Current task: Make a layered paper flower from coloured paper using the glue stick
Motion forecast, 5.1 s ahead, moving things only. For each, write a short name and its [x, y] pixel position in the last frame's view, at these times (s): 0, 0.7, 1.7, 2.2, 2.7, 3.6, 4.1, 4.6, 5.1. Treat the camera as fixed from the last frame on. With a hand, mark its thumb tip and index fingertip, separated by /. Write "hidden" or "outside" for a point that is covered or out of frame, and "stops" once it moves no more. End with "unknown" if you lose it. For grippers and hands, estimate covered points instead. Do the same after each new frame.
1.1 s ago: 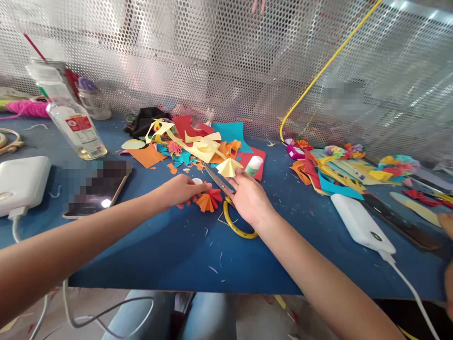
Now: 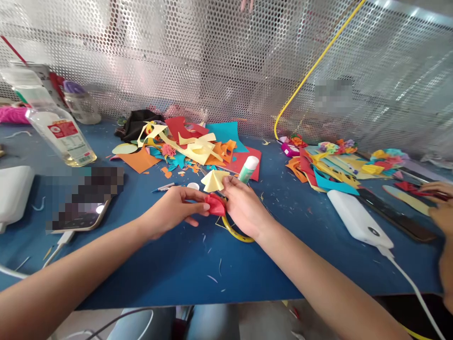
red and orange pleated paper flower: [215, 205] [215, 210] [211, 212] [213, 212] [215, 214] [212, 209] [210, 211] [208, 214] [211, 215]
yellow pleated paper piece: [214, 180] [228, 189] [222, 234] [218, 235] [219, 239] [217, 231] [217, 232] [215, 236] [218, 235]
left hand: [212, 207]/[213, 204] [214, 210]/[218, 209] [213, 215]/[215, 223] [214, 216]/[217, 222] [217, 224]/[219, 226] [214, 219]/[218, 214] [211, 222]/[217, 218] unknown
right hand: [224, 175]/[224, 182] [234, 183]/[234, 186] [226, 216]/[225, 223] [224, 215]/[224, 222] [222, 220]/[226, 225] [218, 210]/[220, 217] [216, 212]/[216, 218] [214, 217]/[211, 218] [217, 214]/[214, 219]

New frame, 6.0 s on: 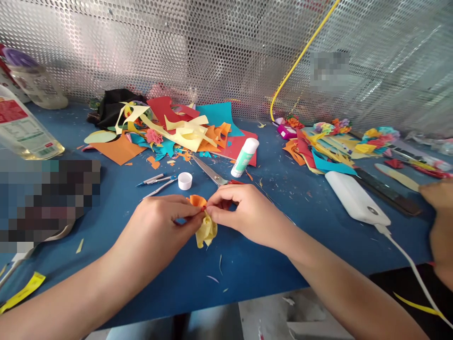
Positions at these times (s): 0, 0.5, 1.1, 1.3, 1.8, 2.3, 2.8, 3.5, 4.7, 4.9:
red and orange pleated paper flower: [200, 203] [200, 205] [202, 190] [202, 190] [204, 183] [203, 182] [200, 182] [218, 167] [200, 200] [197, 206]
yellow pleated paper piece: [206, 230] [210, 235] [216, 219] [218, 221] [219, 213] [216, 208] [209, 211] [202, 184] [187, 183] [191, 178]
left hand: [200, 214]/[201, 226] [209, 217]/[209, 218] [197, 217]/[214, 214] [197, 217]/[213, 217] [195, 210]/[211, 204] [196, 202]/[203, 197] [191, 205]/[202, 197] [201, 196]/[197, 165] [196, 184]/[193, 169] [196, 188]/[191, 164]
right hand: [209, 210]/[207, 216] [207, 211]/[208, 218] [217, 176]/[199, 177] [217, 179]/[197, 192] [222, 178]/[199, 179] [220, 174]/[195, 187] [218, 177]/[199, 184] [221, 174]/[213, 162] [210, 195]/[203, 190] [208, 193]/[207, 190]

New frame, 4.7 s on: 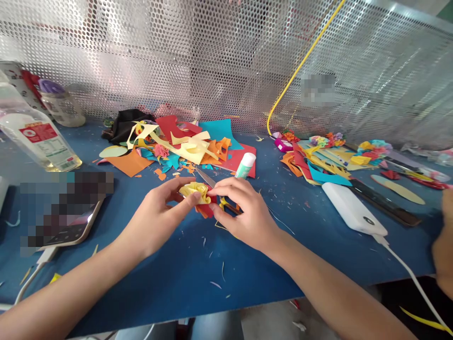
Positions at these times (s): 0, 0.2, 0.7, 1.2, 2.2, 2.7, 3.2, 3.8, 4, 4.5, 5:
red and orange pleated paper flower: [205, 208] [203, 213] [202, 223] [199, 226] [197, 229] [196, 226] [198, 231] [202, 224] stops
yellow pleated paper piece: [195, 193] [198, 188] [199, 194] [203, 197] [204, 201] [203, 198] [205, 201] [208, 205] [205, 204] [207, 203] [203, 202]
white and green glue stick: [245, 167] [245, 167] [245, 167] [245, 167] [245, 167] [245, 167] [245, 167] [245, 167] [245, 167] [245, 169] [234, 198]
left hand: [202, 194]/[199, 181] [202, 197]/[197, 176] [200, 207]/[201, 204] [200, 208]/[205, 197] [200, 206]/[198, 199] [201, 200]/[197, 197] [201, 213]/[204, 211] [207, 216]/[210, 213] [208, 212]/[209, 208] [205, 207]/[210, 205] [204, 205]/[204, 206]
right hand: [214, 203]/[209, 199] [213, 201]/[211, 199] [210, 210]/[207, 211] [209, 212]/[211, 213] [207, 217]/[207, 215] [207, 216]/[205, 208] [211, 210]/[207, 211] [228, 187]/[221, 188] [256, 177]/[237, 160] [245, 168]/[241, 149] [218, 206]/[218, 193]

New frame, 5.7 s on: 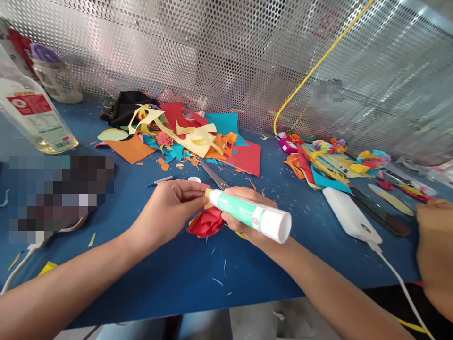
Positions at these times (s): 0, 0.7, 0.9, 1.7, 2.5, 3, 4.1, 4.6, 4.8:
red and orange pleated paper flower: [206, 223] [208, 223] [213, 217] [209, 217] [208, 216] [206, 214] [204, 215] [205, 219] [208, 221]
yellow pleated paper piece: [208, 199] [215, 198] [223, 196] [216, 198] [215, 194] [213, 191] [215, 193] [218, 196] [220, 197]
white and green glue stick: [248, 214] [277, 217] [313, 190] [287, 181] [244, 164] stops
left hand: [216, 197]/[214, 188] [213, 197]/[214, 188] [212, 199]/[216, 190] [214, 195]/[211, 188] [211, 190]/[209, 183] [208, 187]/[206, 181] [215, 196]/[213, 197] [216, 200]/[221, 205] [218, 202]/[223, 207]
right hand: [221, 213]/[225, 194] [244, 215]/[242, 194] [285, 198]/[268, 185] [255, 184]/[251, 169] [242, 182]/[238, 158] [245, 184]/[239, 164] [220, 213]/[214, 212] [216, 219]/[215, 217] [223, 209]/[218, 211]

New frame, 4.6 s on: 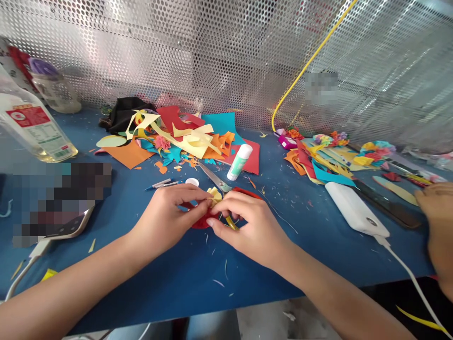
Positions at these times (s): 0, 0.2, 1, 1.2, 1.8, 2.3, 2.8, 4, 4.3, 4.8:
red and orange pleated paper flower: [202, 220] [205, 222] [209, 227] [209, 228] [210, 225] [209, 223] [208, 223] [211, 226] [209, 229] [209, 229]
left hand: [212, 201]/[218, 205] [214, 203]/[220, 207] [214, 207]/[217, 209] [211, 206]/[219, 207] [212, 207]/[217, 208] [216, 211]/[216, 208] [212, 204]/[217, 204] [211, 208]/[215, 212] [210, 207]/[211, 212] [210, 202]/[209, 206]
right hand: [214, 219]/[212, 218] [220, 209]/[216, 212] [213, 214]/[217, 212] [213, 216]/[216, 213] [220, 210]/[222, 208] [221, 204]/[219, 209] [217, 207]/[215, 205] [224, 206]/[217, 204] [222, 210]/[216, 211] [224, 214]/[218, 215]

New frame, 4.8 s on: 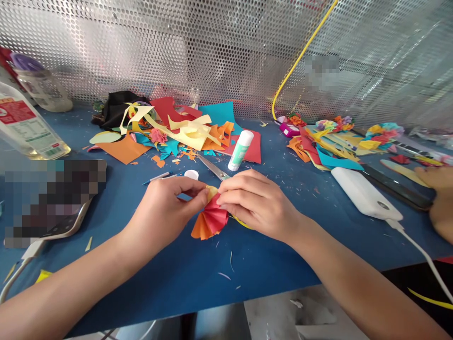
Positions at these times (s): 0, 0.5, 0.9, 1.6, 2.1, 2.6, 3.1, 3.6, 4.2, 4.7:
red and orange pleated paper flower: [210, 220] [212, 222] [213, 223] [216, 207] [214, 214] [211, 219] [210, 214] [205, 213] [207, 213] [211, 218]
yellow pleated paper piece: [211, 193] [213, 190] [216, 192] [219, 178] [219, 186] hidden hidden hidden hidden hidden
white and green glue stick: [241, 150] [241, 150] [241, 150] [241, 150] [241, 150] [241, 150] [241, 150] [241, 150] [253, 161] [236, 168]
left hand: [210, 192]/[209, 197] [212, 199]/[216, 205] [219, 204]/[221, 206] [209, 201]/[219, 192] [213, 200]/[219, 197] [214, 197]/[222, 200] [212, 197]/[219, 197] [209, 195]/[213, 194] [206, 195]/[209, 187] [208, 198]/[212, 190]
right hand: [226, 203]/[219, 205] [224, 198]/[219, 202] [225, 197]/[221, 201] [228, 195]/[224, 186] [227, 195]/[223, 198] [226, 194]/[226, 202] [223, 188]/[222, 196] [257, 160]/[226, 146] [235, 168]/[231, 162] [219, 182]/[225, 186]

